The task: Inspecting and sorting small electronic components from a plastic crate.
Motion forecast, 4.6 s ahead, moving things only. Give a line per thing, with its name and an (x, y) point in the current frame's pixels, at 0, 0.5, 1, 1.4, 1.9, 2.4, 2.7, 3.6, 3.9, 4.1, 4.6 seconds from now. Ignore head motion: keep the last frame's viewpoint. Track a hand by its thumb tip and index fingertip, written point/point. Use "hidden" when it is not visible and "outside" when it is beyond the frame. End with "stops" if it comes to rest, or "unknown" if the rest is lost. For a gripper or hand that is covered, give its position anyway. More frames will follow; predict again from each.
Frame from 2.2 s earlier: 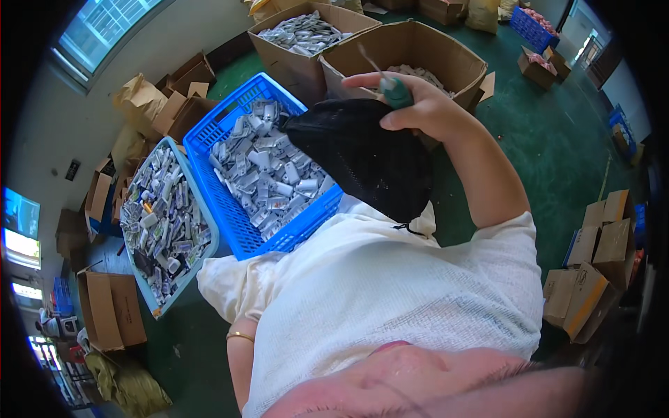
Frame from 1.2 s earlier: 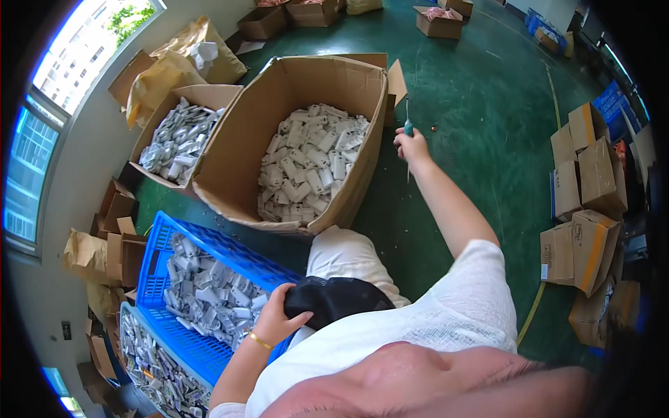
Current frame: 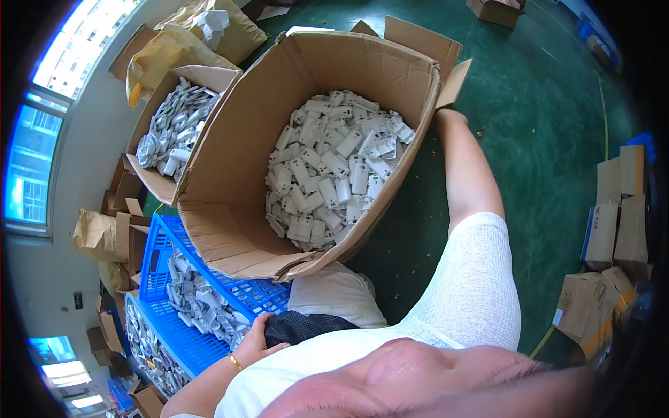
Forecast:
green-handled screwdriver: (458, 120) (459, 130) (446, 201) (354, 340) (303, 379) (356, 360) (446, 308) (449, 304) (442, 308) (447, 339) (334, 386)
black fabric pouch: (303, 329) (306, 327) (304, 336) (314, 360) (291, 374) (324, 378) (406, 337) (428, 331) (423, 335) (414, 359) (314, 402)
blue plastic crate: (201, 298) (201, 298) (201, 298) (201, 298) (201, 298) (222, 299) (224, 302) (224, 294) (222, 294) (225, 293) (225, 302)
small open cardboard box: (435, 63) (456, 74) stops
left hand: (288, 348)/(271, 314) (287, 346)/(272, 310) (288, 353)/(272, 319) (299, 354)/(281, 321) (280, 369)/(268, 343) (272, 366)/(266, 360) (276, 374)/(272, 369) (269, 365)/(263, 354) (269, 365)/(262, 355) (276, 363)/(270, 355) (271, 370)/(268, 359)
right hand: (436, 119)/(438, 122) (460, 145)/(464, 143) (441, 214)/(437, 214) (343, 353)/(344, 344) (316, 378)/(312, 374) (347, 367)/(357, 362) (431, 318)/(442, 316) (443, 315)/(451, 313) (438, 319)/(445, 316) (435, 348)/(446, 343) (337, 397)/(340, 388)

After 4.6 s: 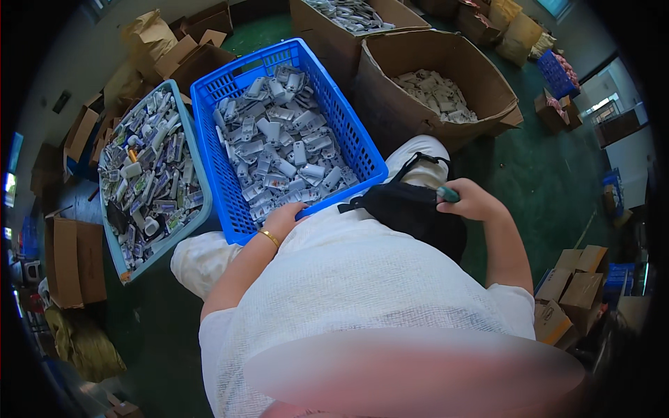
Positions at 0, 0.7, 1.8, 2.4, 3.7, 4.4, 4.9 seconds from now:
green-handled screwdriver: (447, 194) (426, 199) (365, 120) (315, 174) (305, 187) (310, 191) (307, 192)
black fabric pouch: (416, 215) (401, 205) (394, 173) stops
white plastic casing: hidden hidden hidden (284, 172) (286, 182) stops
left hand: (310, 218)/(307, 208) (315, 209)/(312, 202) (278, 199)/(279, 197) (291, 181)/(287, 164) (295, 186)/(290, 179) (296, 192)/(292, 184) (293, 190)/(287, 182)
right hand: (442, 210)/(444, 204) (433, 218)/(432, 207) (363, 129)/(352, 126) (323, 182)/(308, 157) (311, 190)/(302, 183) stops

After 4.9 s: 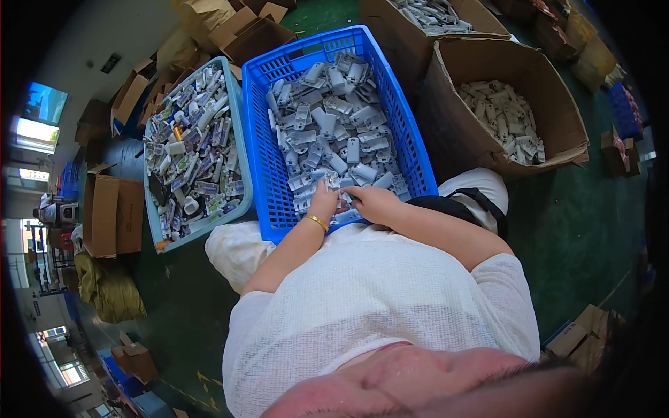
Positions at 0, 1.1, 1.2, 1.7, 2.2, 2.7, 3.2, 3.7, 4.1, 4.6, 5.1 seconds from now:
green-handled screwdriver: (353, 200) (353, 203) (355, 203) (365, 190) (364, 187) (365, 190) (353, 196) (365, 191) (366, 203) (364, 201) (356, 187)
white plastic casing: (334, 186) (334, 188) (338, 187) (331, 168) (331, 168) (368, 140) (412, 108) hidden hidden hidden hidden
left hand: (340, 192)/(336, 181) (342, 197)/(338, 186) (345, 196)/(341, 186) (329, 183)/(322, 166) (332, 181)/(323, 163) (321, 177)/(321, 176) (408, 119)/(406, 104) (331, 138)/(323, 129) (340, 175)/(347, 168) (334, 173)/(335, 166) (333, 186)/(332, 176)
right hand: (356, 202)/(347, 192) (359, 205)/(349, 194) (361, 205)/(351, 194) (364, 196)/(359, 183) (366, 195)/(360, 179) (365, 200)/(361, 180) (358, 207)/(351, 189) (366, 201)/(365, 185) (365, 211)/(362, 201) (363, 209)/(358, 199) (356, 198)/(349, 180)

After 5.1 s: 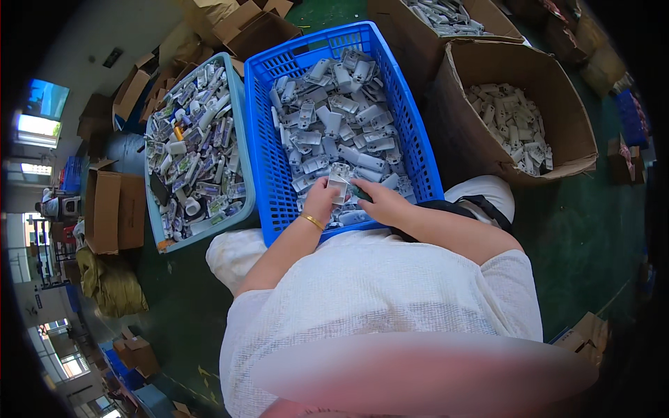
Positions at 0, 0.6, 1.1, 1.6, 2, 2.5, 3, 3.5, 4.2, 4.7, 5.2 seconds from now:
green-handled screwdriver: (361, 192) (355, 206) (355, 204) stops
white plastic casing: (339, 183) (334, 184) (337, 181) (334, 183) (335, 185) (333, 185) (332, 186) (330, 187) stops
left hand: (337, 189)/(337, 179) (337, 191)/(335, 183) (337, 190)/(333, 181) (337, 194)/(334, 182) (340, 194)/(337, 183) (336, 194)/(332, 187) (335, 196)/(330, 186) stops
right hand: (361, 204)/(353, 184) (363, 212)/(350, 195) (361, 209)/(351, 194) (361, 210)/(349, 195) (358, 209)/(349, 195) (357, 212)/(348, 195) stops

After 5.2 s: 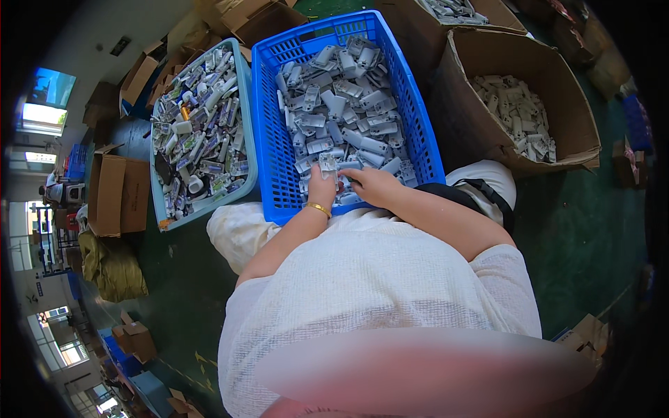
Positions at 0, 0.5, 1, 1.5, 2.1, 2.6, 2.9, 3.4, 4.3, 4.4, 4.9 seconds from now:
green-handled screwdriver: (352, 181) (352, 180) (349, 182) (364, 180) (361, 179) (361, 189) (365, 188) (365, 183) (375, 151) (371, 155) (361, 169)
white plastic casing: (328, 166) (330, 166) (332, 169) (418, 125) (539, 77) hidden hidden hidden hidden hidden hidden
white plastic casing: hidden hidden hidden hidden hidden hidden hidden (329, 169) (355, 150) (352, 152) (336, 161)
left hand: (333, 176)/(329, 164) (334, 175)/(330, 165) (336, 175)/(332, 167) (322, 167)/(320, 157) (411, 87)/(411, 77) (317, 179)/(316, 165) (322, 186)/(323, 173) (324, 174)/(323, 167) (346, 155)/(344, 146) (354, 157)/(353, 146) (335, 160)/(339, 153)
right hand: (355, 184)/(345, 173) (356, 184)/(344, 173) (356, 186)/(347, 174) (363, 189)/(357, 175) (365, 189)/(358, 174) (364, 196)/(359, 183) (364, 197)/(360, 185) (362, 191)/(358, 178) (362, 163)/(368, 151) (361, 166)/(367, 152) (360, 178)/(359, 151)

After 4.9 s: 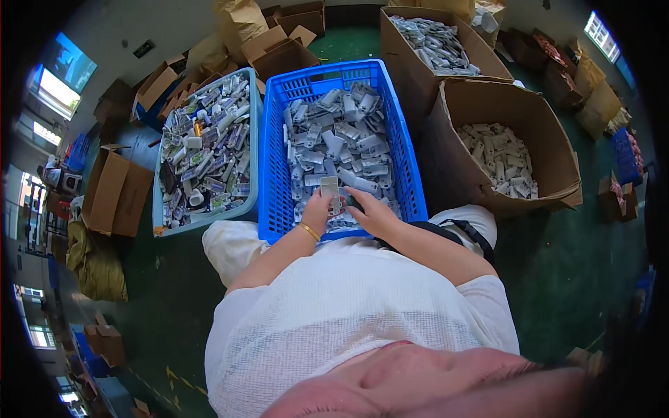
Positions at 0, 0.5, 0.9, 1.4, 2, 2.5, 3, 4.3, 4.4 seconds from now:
green-handled screwdriver: (352, 202) (364, 192) (368, 190) (359, 193) (350, 206) (349, 212) stops
white plastic casing: (330, 193) (336, 189) (344, 191) (350, 211) (329, 196) stops
left hand: (330, 192)/(334, 187) (327, 187)/(339, 182) (345, 196)/(342, 190) (351, 219)/(355, 213) (333, 203)/(333, 192) (328, 199)/(329, 192) (327, 199)/(327, 191) (334, 202)/(332, 195) (334, 202)/(332, 195)
right hand: (351, 210)/(352, 186) (351, 205)/(352, 189) (357, 199)/(364, 182) (352, 205)/(355, 183) (350, 213)/(342, 195) (349, 220)/(340, 205) stops

